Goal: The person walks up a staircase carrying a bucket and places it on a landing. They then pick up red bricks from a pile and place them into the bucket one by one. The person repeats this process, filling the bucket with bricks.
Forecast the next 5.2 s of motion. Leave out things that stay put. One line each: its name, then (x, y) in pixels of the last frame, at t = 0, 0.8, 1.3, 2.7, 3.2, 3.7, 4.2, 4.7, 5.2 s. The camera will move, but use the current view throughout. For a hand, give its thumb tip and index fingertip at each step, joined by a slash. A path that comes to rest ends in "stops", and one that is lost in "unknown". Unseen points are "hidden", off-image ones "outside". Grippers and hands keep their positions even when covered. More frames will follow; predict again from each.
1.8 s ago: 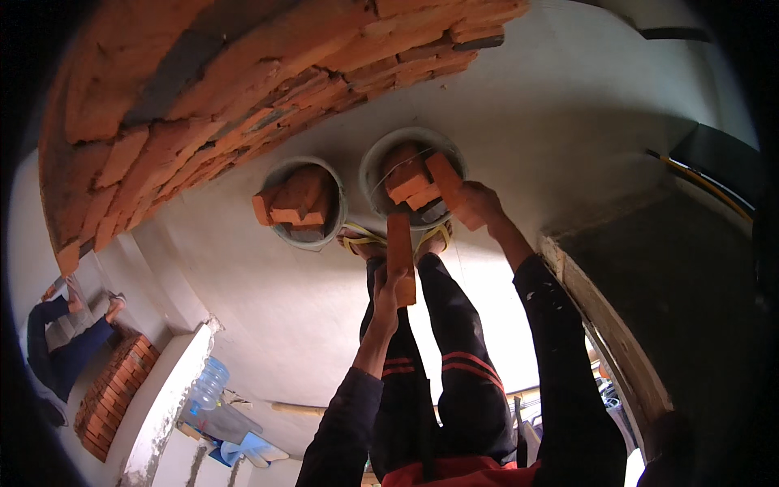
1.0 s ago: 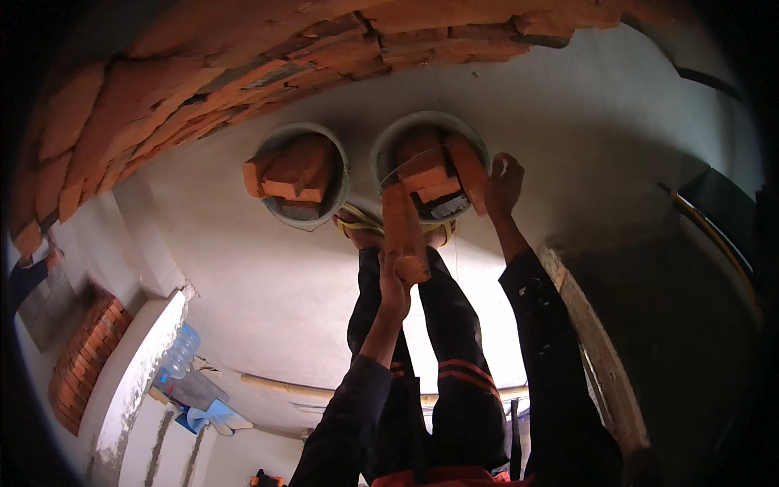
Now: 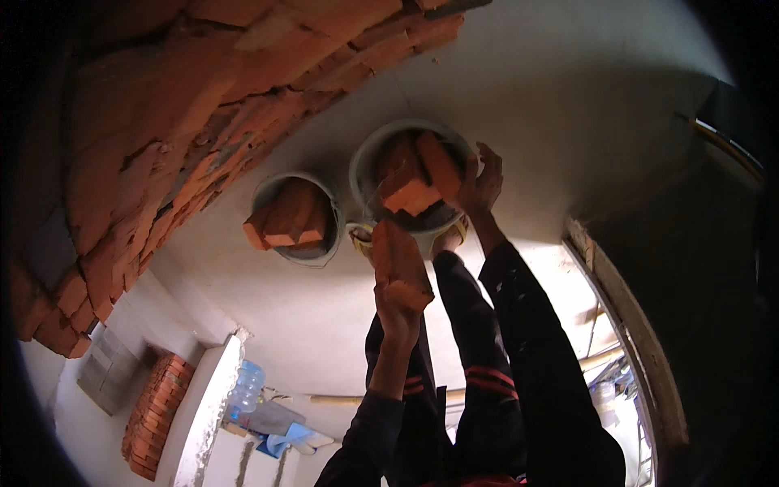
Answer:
red brick: (400, 263) (396, 253) (396, 255) (394, 249) (413, 246) (409, 244) (401, 240) (401, 236) (395, 222)
left hand: (381, 279)/(397, 263) (386, 276)/(401, 257) (416, 296)/(403, 273) (374, 228)/(368, 210) (376, 236)/(373, 226) (410, 258)/(405, 241) (377, 236)/(394, 226) (388, 245)/(407, 238) (380, 223)/(403, 215)
right hand: (469, 158)/(481, 145) (406, 280)/(412, 261) (424, 271)/(416, 261) (404, 281)/(409, 248) (436, 282)/(444, 248) (431, 284)/(437, 253) (414, 278)/(419, 244) (401, 264)/(416, 235) (398, 214)/(411, 197)

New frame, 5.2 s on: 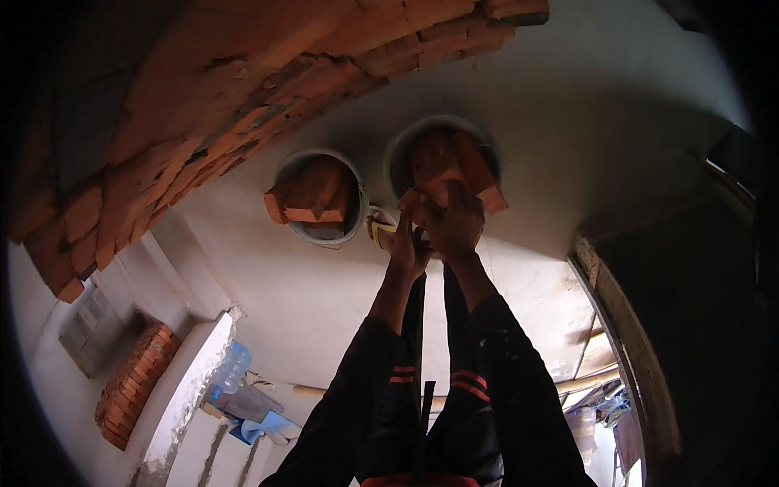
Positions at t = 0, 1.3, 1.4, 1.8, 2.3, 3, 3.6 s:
left hand: (403, 210)/(426, 206) (394, 428)/(392, 417) (412, 427)/(411, 417) (448, 432)/(452, 423) (444, 432)/(450, 419) (475, 460)/(478, 454) (431, 471)/(436, 465)
right hand: (428, 200)/(442, 186) (375, 341)/(380, 331) (366, 351)/(373, 345) (300, 410)/(298, 402) (360, 412)/(359, 410) (392, 455)/(390, 450) (429, 452)/(427, 448)

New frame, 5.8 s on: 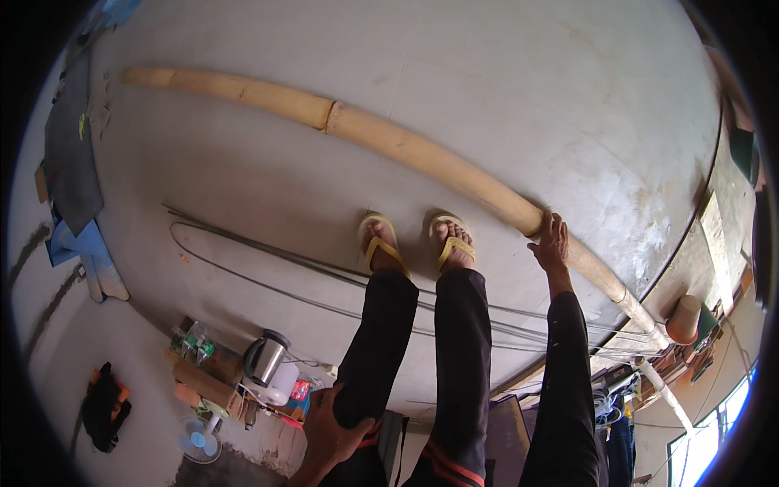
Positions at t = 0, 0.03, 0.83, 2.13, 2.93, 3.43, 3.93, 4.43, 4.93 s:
long bamboo pole: (469, 180) (471, 182) (567, 357) hidden hidden hidden hidden hidden hidden
left hand: (369, 422)/(339, 387) (369, 422)/(339, 387) (289, 395)/(316, 327) unknown
right hand: (534, 243)/(548, 212) (534, 242)/(547, 211) (551, 376)/(575, 351) unknown

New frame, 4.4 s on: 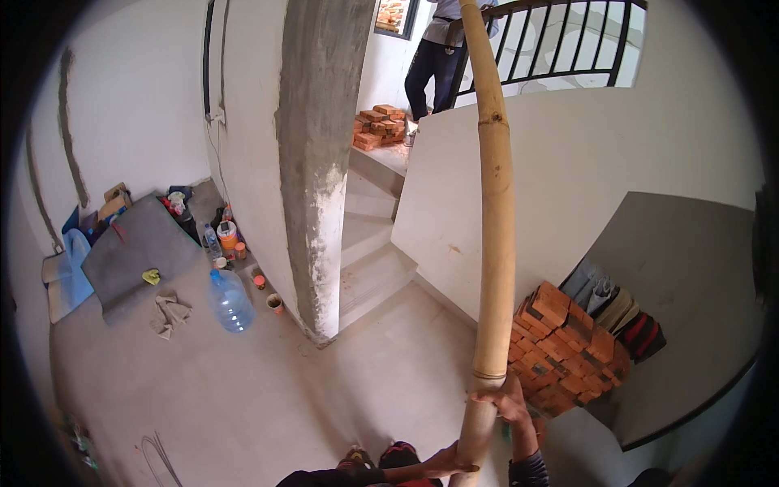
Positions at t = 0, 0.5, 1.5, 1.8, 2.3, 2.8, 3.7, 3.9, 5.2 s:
long bamboo pole: (497, 292) (477, 265) (411, 237) (395, 232) (387, 212) (376, 248) (379, 195) stops
left hand: (475, 459)/(472, 438) (474, 392)/(467, 377) (422, 245)/(417, 247) (413, 230)/(407, 234) (407, 190)/(403, 195) (405, 191)/(406, 186) (355, 346)/(350, 350) (355, 380)/(353, 382) (495, 392)/(487, 390)
right hand: (476, 398)/(483, 370) (467, 311)/(483, 291) (410, 434)/(422, 440) (380, 459)/(386, 471) (381, 441)/(384, 453) (371, 443)/(372, 456) (368, 463)/(371, 470) (385, 464)/(386, 469) (542, 452)/(548, 459)

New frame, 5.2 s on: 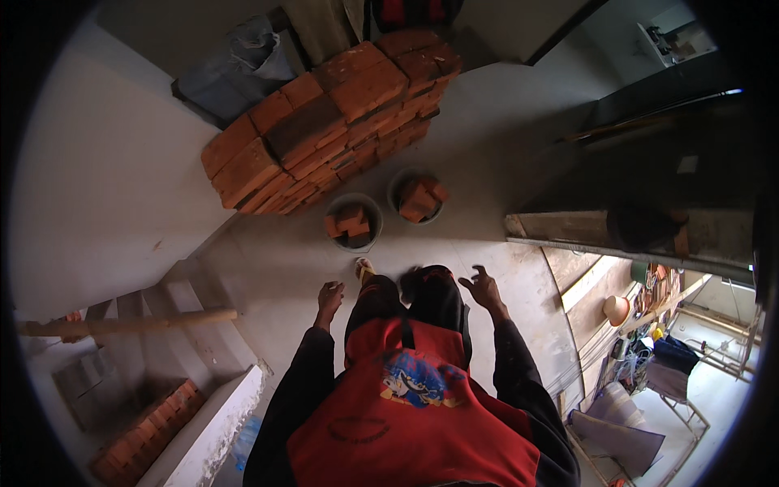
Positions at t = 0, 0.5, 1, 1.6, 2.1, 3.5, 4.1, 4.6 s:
left hand: (343, 285)/(337, 283) (421, 294)/(387, 298) (427, 289)/(398, 297) (397, 225)/(401, 226) (406, 219)/(406, 217) (397, 215)/(395, 220) (393, 206)/(389, 201) (410, 212)/(403, 204)
right hand: (460, 281)/(476, 267) (428, 216)/(432, 196) (421, 217)/(420, 202) (430, 233)/(433, 219) (425, 235)/(428, 220) (414, 225)/(417, 212) (415, 206)/(421, 201) (419, 206)/(430, 206)

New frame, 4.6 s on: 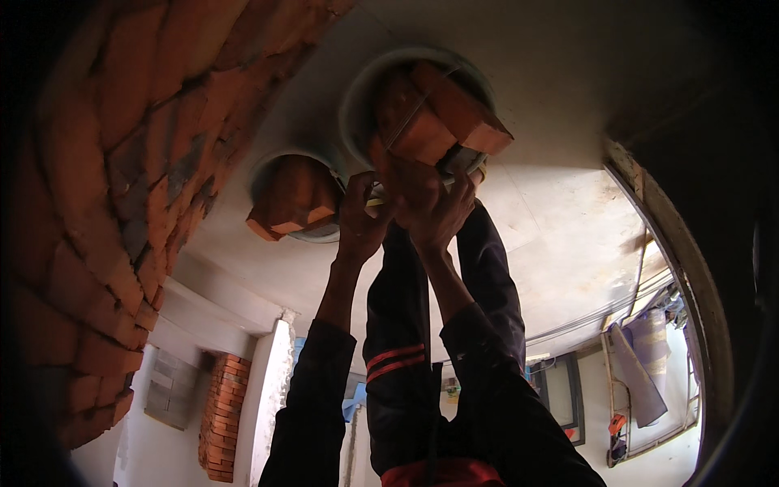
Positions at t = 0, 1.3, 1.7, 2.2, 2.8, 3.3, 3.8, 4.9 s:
red brick: (402, 178) (398, 152) (406, 147) (396, 157) (393, 202) stops
green bucket with wire handle: (417, 116) (417, 116) (417, 116) (417, 116) (417, 116) (424, 121) (445, 139) (404, 130)
left hand: (400, 198)/(380, 174) (417, 198)/(420, 184) (414, 193)/(411, 182) (419, 199)/(412, 177) (400, 292)/(393, 280) (412, 334)/(407, 323) (415, 334)/(410, 324) (412, 332)/(405, 321)
right hand: (422, 179)/(455, 163) (411, 169)/(445, 142) (412, 172)/(429, 152) (416, 168)/(436, 153) (459, 136)/(434, 134) (446, 130)/(437, 144) (466, 144)/(465, 164) (413, 147)/(413, 155)

